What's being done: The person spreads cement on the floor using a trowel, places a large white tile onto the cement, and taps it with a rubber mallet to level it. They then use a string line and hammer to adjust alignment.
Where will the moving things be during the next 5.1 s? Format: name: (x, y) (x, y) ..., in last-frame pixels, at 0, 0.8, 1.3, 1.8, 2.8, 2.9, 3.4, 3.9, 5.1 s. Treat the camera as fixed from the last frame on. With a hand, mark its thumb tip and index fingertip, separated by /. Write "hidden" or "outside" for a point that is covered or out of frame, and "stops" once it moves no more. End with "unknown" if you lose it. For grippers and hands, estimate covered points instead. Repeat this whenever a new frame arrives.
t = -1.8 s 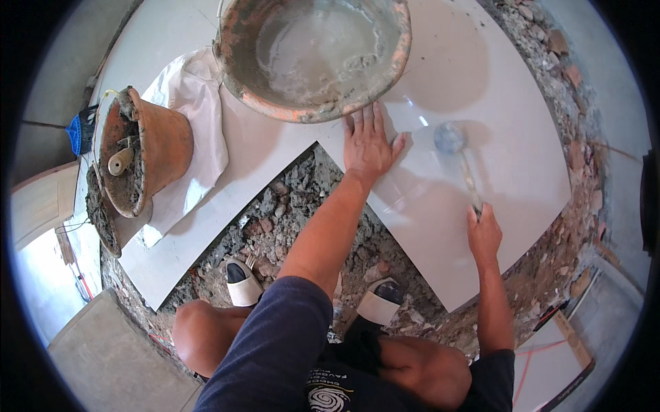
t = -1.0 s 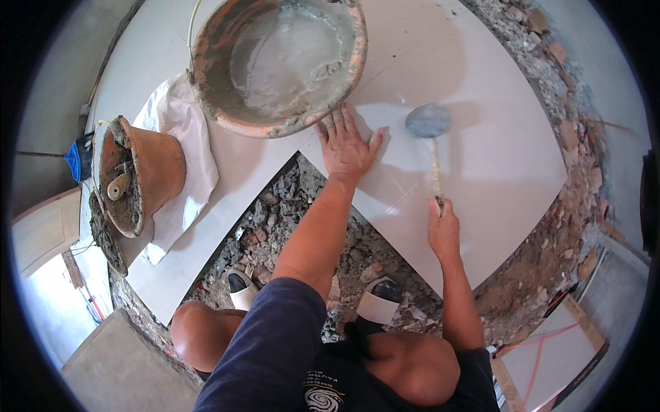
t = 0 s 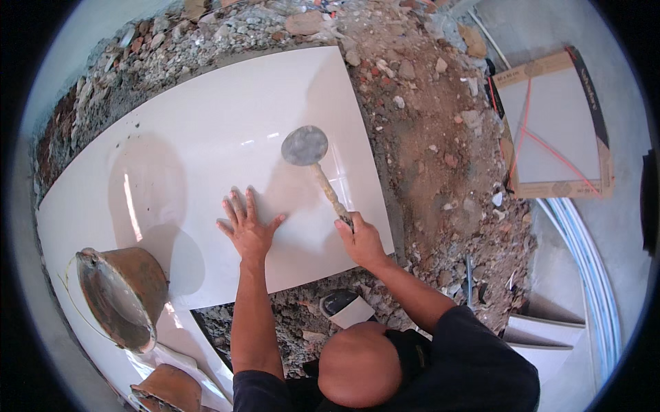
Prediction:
rubber mallet with wooden handle: (319, 172) (301, 224) (301, 224) (301, 224) (301, 224) (301, 224) (327, 220) (362, 192) (344, 201)
right hand: (336, 223)/(347, 221) (385, 270)/(394, 266) (340, 278)/(350, 259) (369, 268)/(380, 259) (393, 274)/(400, 268) (373, 272)/(383, 258) (349, 265)/(359, 248) (355, 234)/(364, 228) (328, 259)/(338, 255)

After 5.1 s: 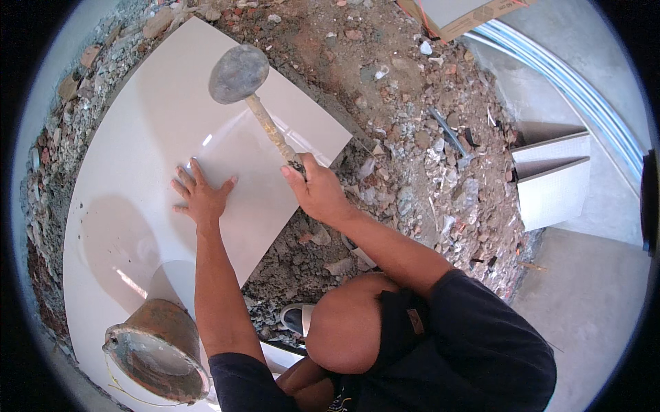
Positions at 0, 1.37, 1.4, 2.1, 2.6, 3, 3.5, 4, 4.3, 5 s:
rubber mallet with wooden handle: (257, 107) (242, 157) (243, 153) (231, 145) (160, 155) (124, 176) (157, 193) (174, 201) (175, 211) (168, 188)
left hand: (235, 182)/(191, 160) (199, 187)/(164, 172) (203, 186)/(165, 170) (201, 189)/(158, 194) (162, 227)/(142, 254) (163, 229)/(145, 255) unknown
right hand: (287, 174)/(298, 168) (285, 189)/(291, 189) (286, 187)/(293, 186) (275, 179)/(284, 171) (203, 170)/(212, 157) (173, 190)/(184, 175) (204, 199)/(217, 186) (220, 204)/(227, 190) (218, 209)/(227, 194) (214, 192)/(223, 174)

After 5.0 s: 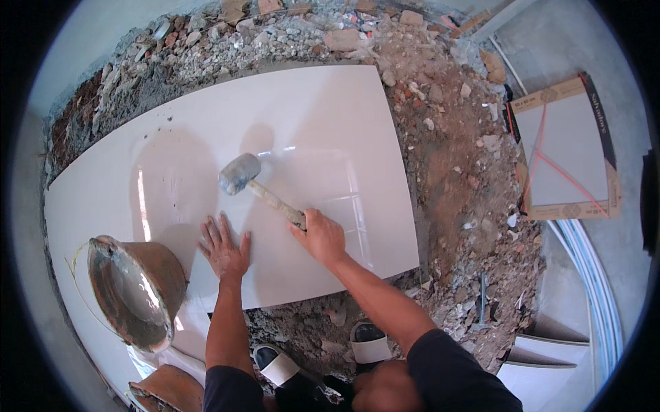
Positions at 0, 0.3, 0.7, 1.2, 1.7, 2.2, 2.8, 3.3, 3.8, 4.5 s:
rubber mallet with wooden handle: (260, 191) (260, 204) stops
thin white string line: hidden hidden hidden hidden hidden (365, 32) (359, 35) (358, 33) (355, 30) (353, 20)
left hand: (247, 236)/(219, 215) (258, 282)/(239, 267) outside outside (487, 212)/(480, 226) (372, 27)/(366, 32) (362, 35)/(359, 36) (362, 32)/(360, 32) (358, 33)/(355, 32) (358, 28)/(355, 28)
right hand: (293, 227)/(308, 219) (320, 256)/(333, 243) (534, 378)/(536, 377) (586, 155)/(582, 162) (561, 72)/(560, 80) outside/(443, 3) outside/(348, 4) (352, 9)/(347, 11) (346, 2)/(347, 5) outside/(340, 1)

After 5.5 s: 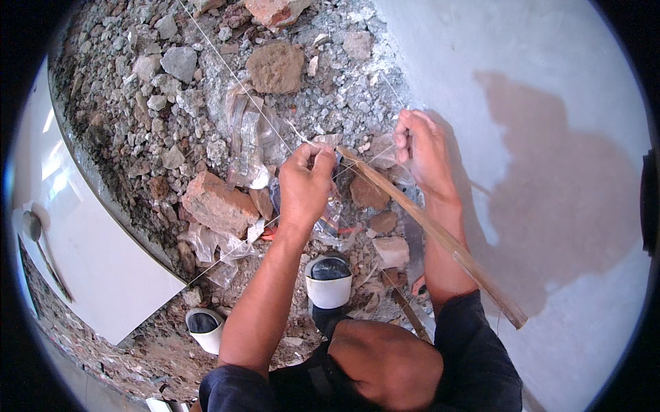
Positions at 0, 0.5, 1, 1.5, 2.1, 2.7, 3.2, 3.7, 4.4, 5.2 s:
thin white string line: (332, 176) (333, 176) (289, 204) (311, 189) (308, 193) (352, 179) (335, 178) (332, 200) (331, 178) (312, 187)
left hand: (328, 151)/(330, 159) (324, 149)/(327, 159) (351, 173)/(333, 154) (344, 199)/(338, 190) (358, 251)/(361, 236) (349, 157)/(349, 149) (346, 141)/(350, 135) (353, 158)/(349, 152) (330, 149)/(330, 146) (358, 249)/(355, 237)
right hand: (405, 115)/(399, 135) (357, 195)/(351, 209) (359, 208)/(344, 207) (380, 202)/(375, 188) (363, 192)/(356, 186) (359, 201)/(348, 195) (355, 205)/(346, 200) (334, 214)/(331, 209) (350, 207)/(344, 205) (355, 289)/(350, 283)

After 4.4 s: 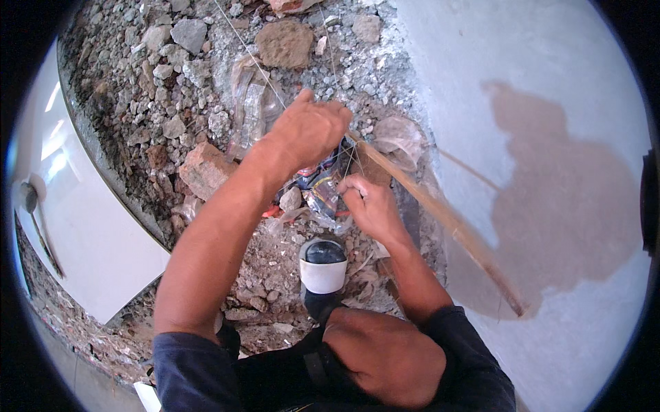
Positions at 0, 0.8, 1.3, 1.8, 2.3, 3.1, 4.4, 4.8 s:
thin white string line: (332, 158) (312, 167) (305, 169) (284, 183) (296, 178) (306, 168) (317, 170) (320, 166)
left hand: (333, 128)/(333, 125) (356, 233)/(353, 220) (378, 230)/(379, 222) (358, 120)/(348, 122) (339, 162)/(336, 168) (283, 193)/(281, 181) (295, 183)/(297, 177) (307, 174)/(309, 165)
right hand: (349, 188)/(344, 187) (349, 275)/(344, 269) (379, 154)/(376, 153) (361, 112)/(360, 105) (404, 136)/(392, 138) (368, 153)/(363, 148) (332, 184)/(331, 172) (336, 188)/(334, 174)

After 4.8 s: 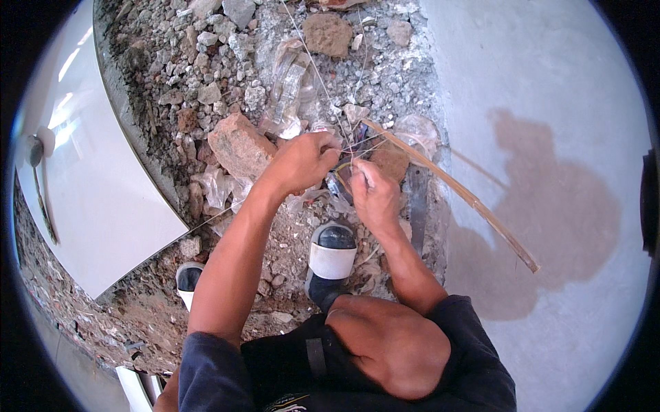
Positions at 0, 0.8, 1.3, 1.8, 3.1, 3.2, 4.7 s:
thin white string line: (344, 151) (343, 153) (345, 152) (341, 154) (358, 144) (357, 145) (338, 151)
left hand: (331, 156)/(333, 150) (333, 143)/(328, 140) (334, 145)/(329, 139) (329, 159)/(329, 154) (372, 107)/(367, 111) (372, 102)/(366, 106) (358, 180)/(352, 174)
right hand: (357, 173)/(356, 160) (356, 171)/(352, 161) (353, 175)/(353, 165) (347, 176)/(346, 166) (405, 182)/(401, 168) (420, 177)/(417, 165) (382, 185)/(379, 177)

